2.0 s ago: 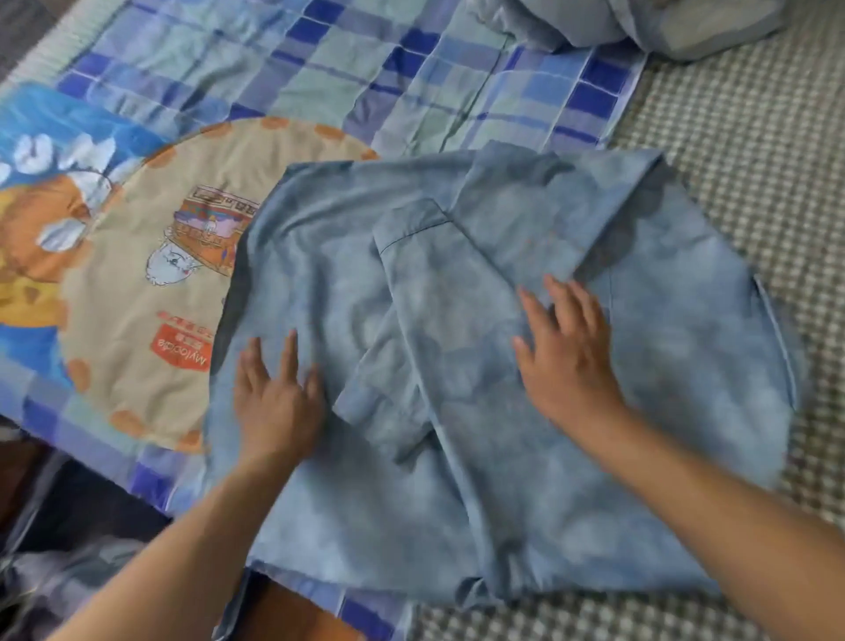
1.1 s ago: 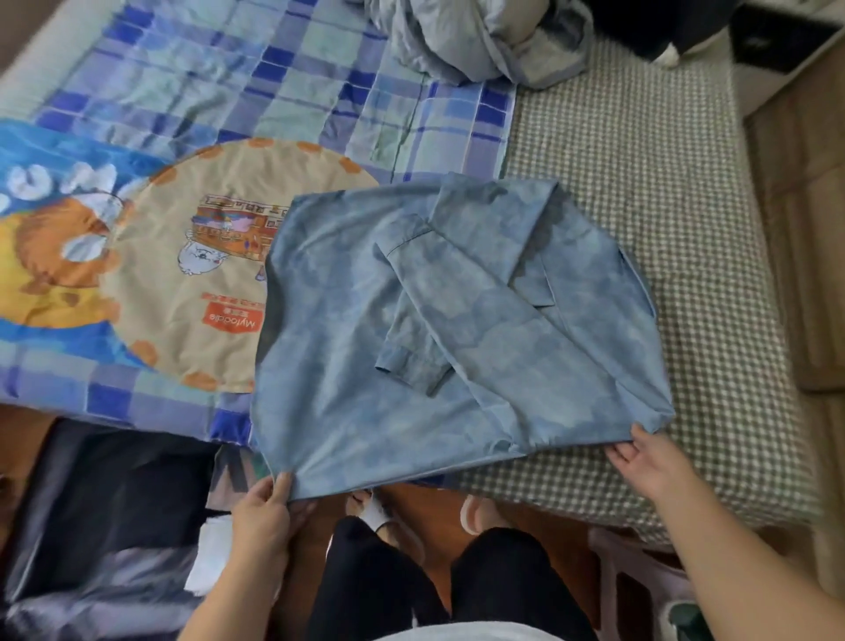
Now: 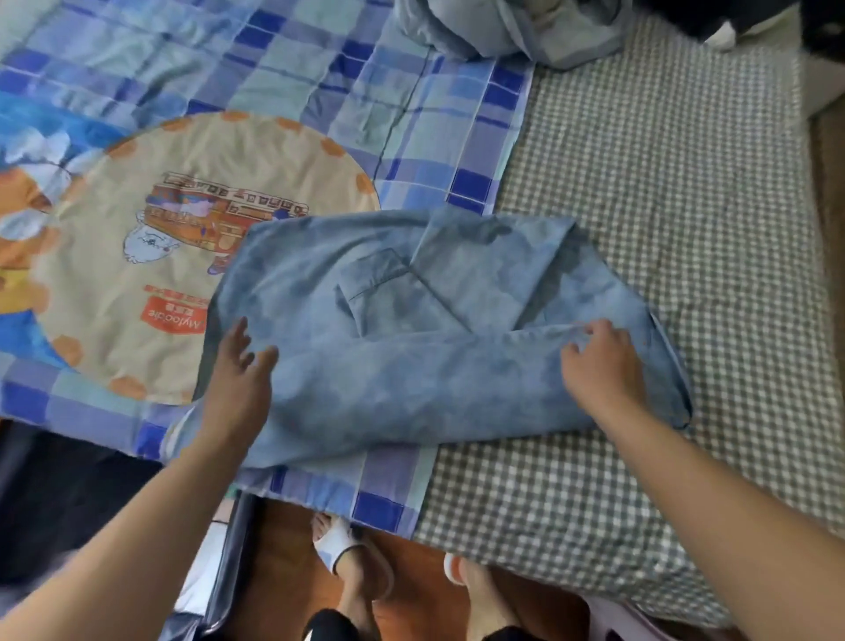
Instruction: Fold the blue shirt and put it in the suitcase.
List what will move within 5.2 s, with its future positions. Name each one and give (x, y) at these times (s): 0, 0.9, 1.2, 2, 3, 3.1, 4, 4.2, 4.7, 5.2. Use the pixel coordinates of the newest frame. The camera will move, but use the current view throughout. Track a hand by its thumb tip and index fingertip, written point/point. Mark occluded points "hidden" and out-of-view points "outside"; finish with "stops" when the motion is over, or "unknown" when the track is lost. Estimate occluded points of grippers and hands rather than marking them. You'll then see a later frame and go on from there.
light blue shirt: (442, 337) (419, 353) (426, 354) (435, 347) (462, 348) (459, 347) (432, 348) (443, 378) (449, 396) (422, 393)
left hand: (272, 350)/(256, 321) (427, 414)/(415, 372) (422, 442)/(418, 390) (400, 351)/(384, 350) (325, 392)/(300, 366) (314, 399)/(291, 371) (288, 260)/(274, 255) (274, 362)/(271, 356) (333, 441)/(341, 395) (471, 421)/(488, 379)
right hand: (572, 341)/(590, 333) (639, 411)/(642, 416) (695, 438)/(682, 440) (676, 418)/(674, 428) (552, 378)/(568, 351) (552, 375)/(569, 351) (569, 270)/(562, 252) (593, 342)/(582, 328) (588, 404)/(580, 390) (622, 287)/(644, 284)

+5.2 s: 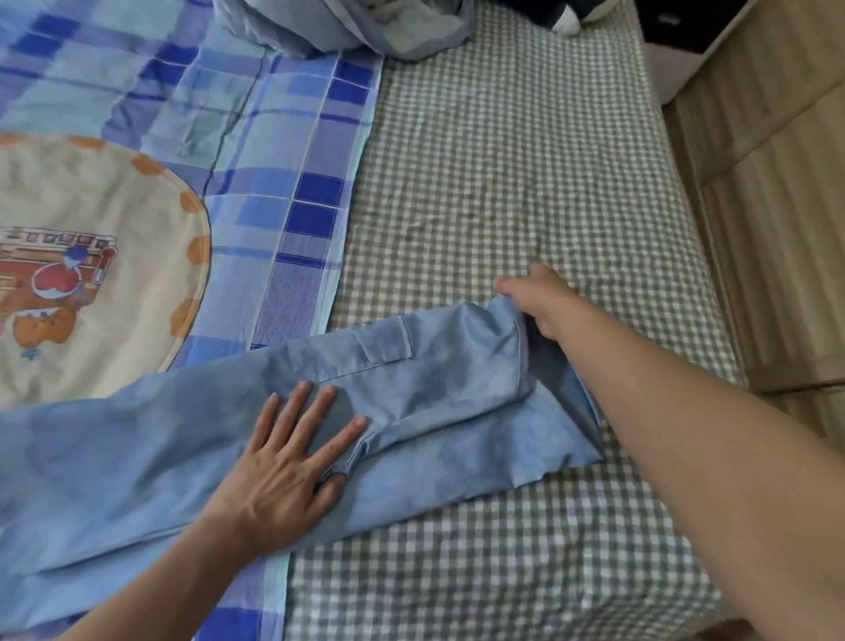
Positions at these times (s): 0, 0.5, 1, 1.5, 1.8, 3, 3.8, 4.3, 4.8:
light blue shirt: (277, 449) (299, 452) (295, 453) (292, 455) (275, 463) (291, 449) (291, 448) (364, 430) (387, 427)
left hand: (338, 473)/(355, 416) (339, 482)/(355, 424) (359, 485)/(360, 426) (357, 482)/(360, 423) (361, 480)/(362, 423) (103, 450)/(108, 391) outside (294, 451)/(282, 438) (174, 387)/(149, 348)
right hand: (495, 280)/(522, 273) (418, 347)/(428, 300) (470, 390)/(483, 348) (472, 402)/(478, 357) (459, 376)/(466, 340) (197, 445)/(218, 384) (174, 479)/(187, 408) (275, 399)/(272, 390) (253, 423)/(283, 376)

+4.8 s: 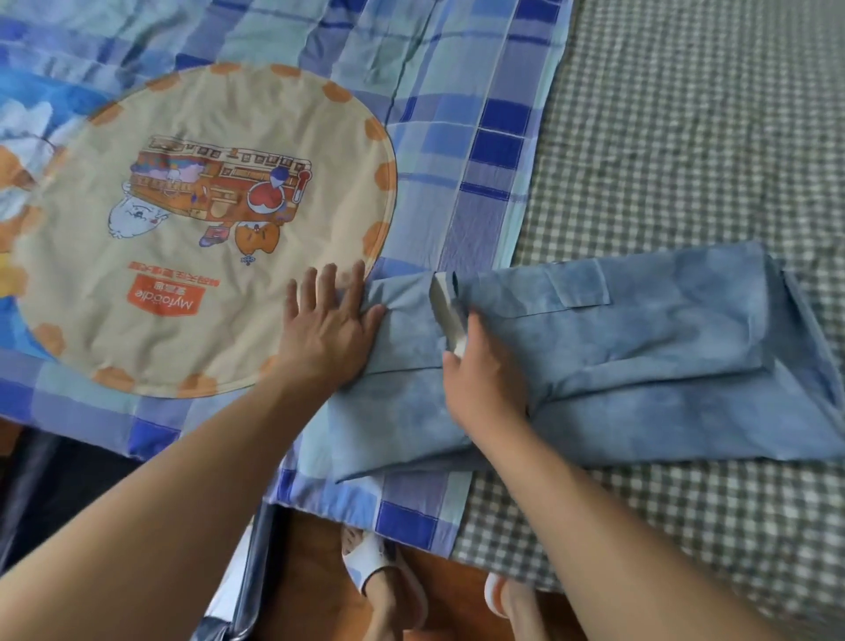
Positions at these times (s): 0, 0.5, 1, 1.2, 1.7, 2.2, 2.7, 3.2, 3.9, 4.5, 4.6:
light blue shirt: (581, 370) (550, 367) (563, 363) (560, 365) (495, 374) (535, 374) (536, 378) (530, 374) (539, 380) (533, 376) (533, 378)
left hand: (374, 301)/(350, 263) (434, 372)/(415, 318) (371, 391)/(354, 360) (358, 371)/(357, 373) (301, 345)/(303, 310) (460, 337)/(461, 309) (442, 388)/(425, 336) (431, 379)/(426, 337) (505, 282)/(489, 297) (392, 377)/(378, 368) (392, 378)/(394, 362)
right hand: (446, 345)/(473, 305) (400, 325)/(417, 280) (416, 355)/(444, 306) (420, 360)/(447, 312) (328, 344)/(346, 309) (491, 352)/(511, 294) (456, 328)/(472, 288) (445, 332)/(459, 284) (474, 378)/(494, 336) (457, 352)/(482, 310) (454, 348)/(481, 309)

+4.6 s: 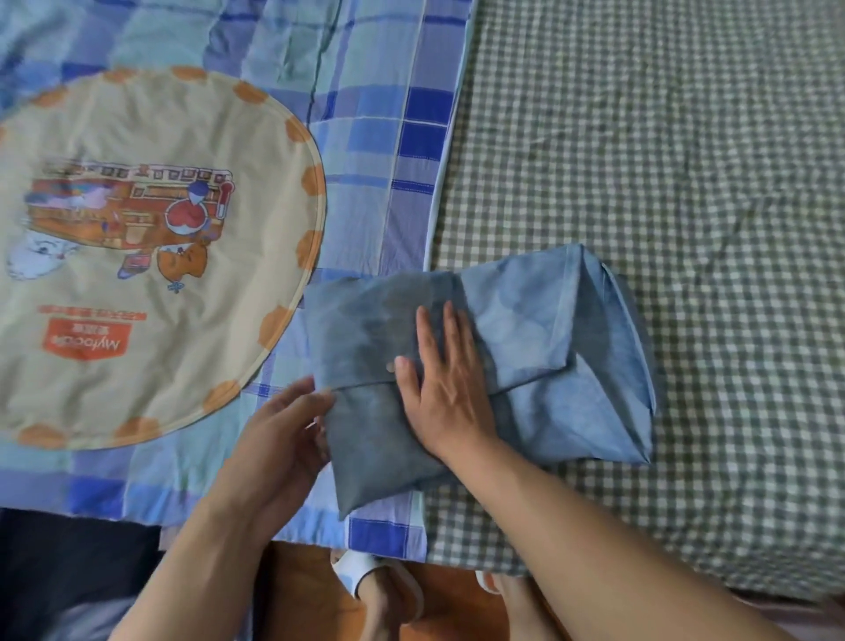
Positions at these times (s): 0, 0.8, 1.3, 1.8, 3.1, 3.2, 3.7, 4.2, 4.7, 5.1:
light blue shirt: (482, 377) (563, 372) (561, 367) (545, 374) (557, 399) (560, 400) (551, 402) outside outside outside
left hand: (338, 399)/(341, 381) (586, 344)/(580, 296) (630, 471)/(606, 394) (588, 441)/(597, 403) (551, 414)/(521, 362) (537, 408)/(509, 358) (472, 393)/(447, 351) outside outside outside
right hand: (401, 356)/(426, 311) (633, 328)/(642, 299) (602, 332)/(601, 326) (563, 293)/(563, 291) (625, 300)/(621, 305) (648, 307)/(659, 289) (600, 368)/(615, 327) (321, 628)/(297, 577) outside outside

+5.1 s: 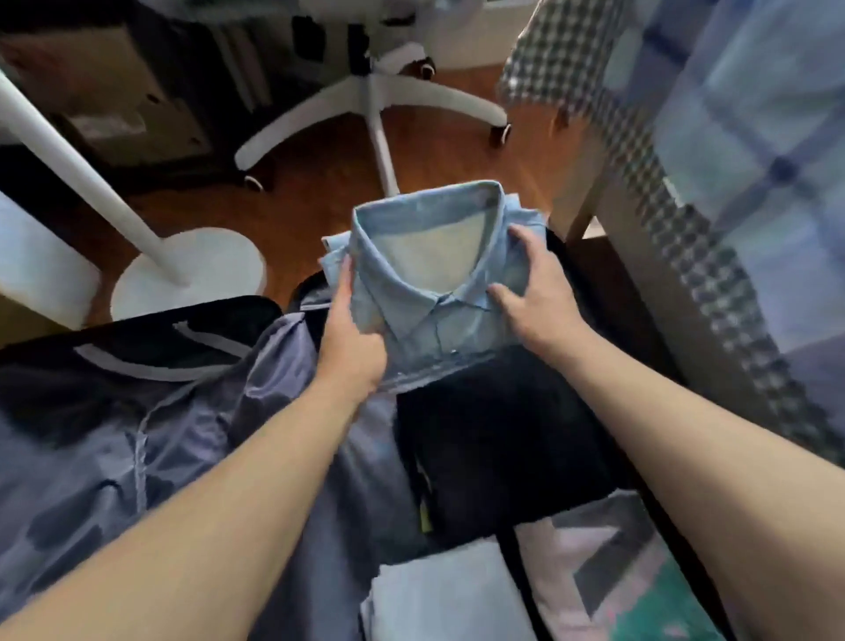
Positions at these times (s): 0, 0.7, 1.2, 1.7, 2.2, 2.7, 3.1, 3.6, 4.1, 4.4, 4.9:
light blue shirt: (436, 293) (438, 342) (439, 352) (439, 352) (439, 352) hidden hidden hidden hidden hidden hidden
gray suitcase divider flap: (257, 449) (257, 449) (257, 449) (257, 449) (292, 521) (481, 434) (470, 457) stops
left hand: (381, 332)/(353, 270) (383, 382)/(377, 337) (250, 475)/(246, 439) outside outside outside outside outside outside (359, 483)/(359, 439) (324, 405)/(289, 369)
right hand: (488, 292)/(508, 236) (455, 346)/(469, 315) (434, 419)/(446, 407) outside outside outside outside outside outside (735, 521)/(718, 519) (566, 259)/(553, 254)

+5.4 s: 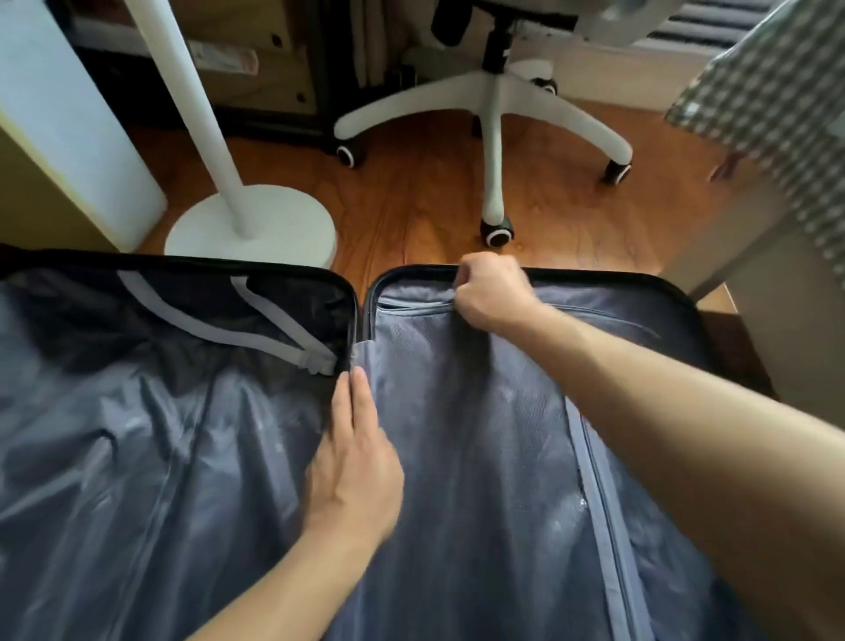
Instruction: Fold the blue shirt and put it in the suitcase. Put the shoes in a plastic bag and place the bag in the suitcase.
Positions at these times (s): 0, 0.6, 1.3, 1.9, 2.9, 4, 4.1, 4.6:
left hand: (377, 428)/(347, 364) (379, 464)/(358, 398) unknown
right hand: (468, 292)/(457, 293) (502, 501)/(492, 426) unknown

